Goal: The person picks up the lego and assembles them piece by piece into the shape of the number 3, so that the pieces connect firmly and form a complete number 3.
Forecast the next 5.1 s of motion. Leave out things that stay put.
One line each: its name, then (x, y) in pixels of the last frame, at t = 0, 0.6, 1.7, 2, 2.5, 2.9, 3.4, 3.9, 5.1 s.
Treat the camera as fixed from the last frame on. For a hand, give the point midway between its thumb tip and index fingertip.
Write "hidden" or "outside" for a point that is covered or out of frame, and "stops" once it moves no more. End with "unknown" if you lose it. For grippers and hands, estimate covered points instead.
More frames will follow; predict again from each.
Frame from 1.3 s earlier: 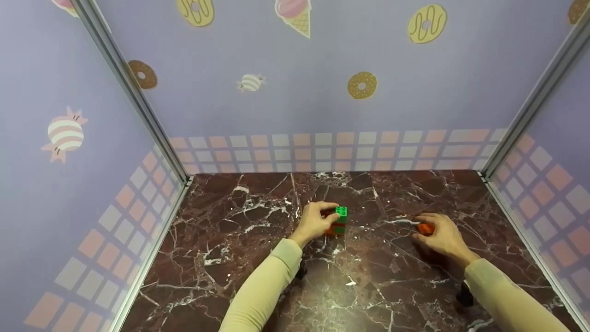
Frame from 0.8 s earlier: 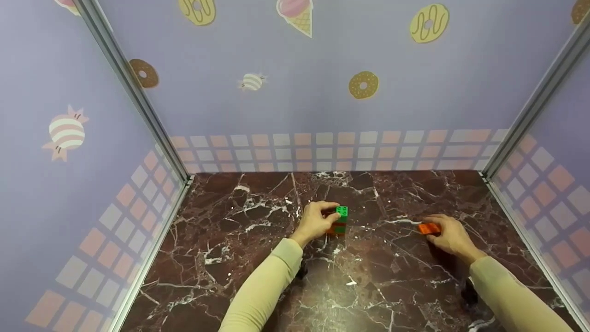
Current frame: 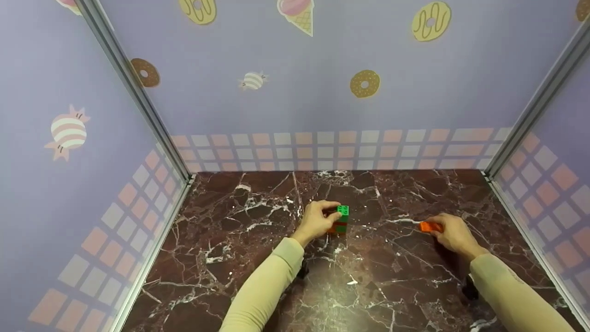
orange lego brick: (431, 226) (426, 224) (406, 217) (399, 211) (385, 206) (372, 205) (357, 205) (348, 206) (337, 207)
right hand: (425, 223) (420, 220) (400, 214) (393, 208) (379, 202) (366, 202) (350, 202) (341, 203) (342, 203)

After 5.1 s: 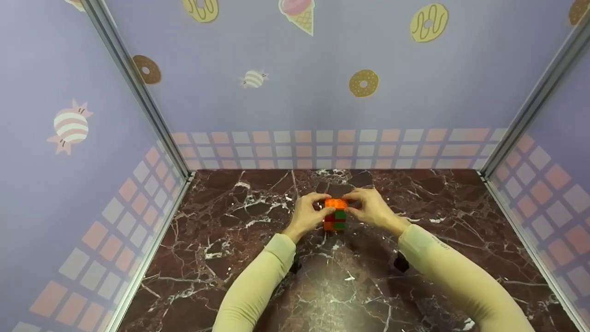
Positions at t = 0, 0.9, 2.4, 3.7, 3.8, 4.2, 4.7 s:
left hand: (330, 199) (329, 200) (324, 203) (329, 203) (329, 204) (330, 209) (333, 215)
right hand: (340, 200) (339, 202) (341, 208) (347, 203) (347, 203) (347, 208) (348, 212)

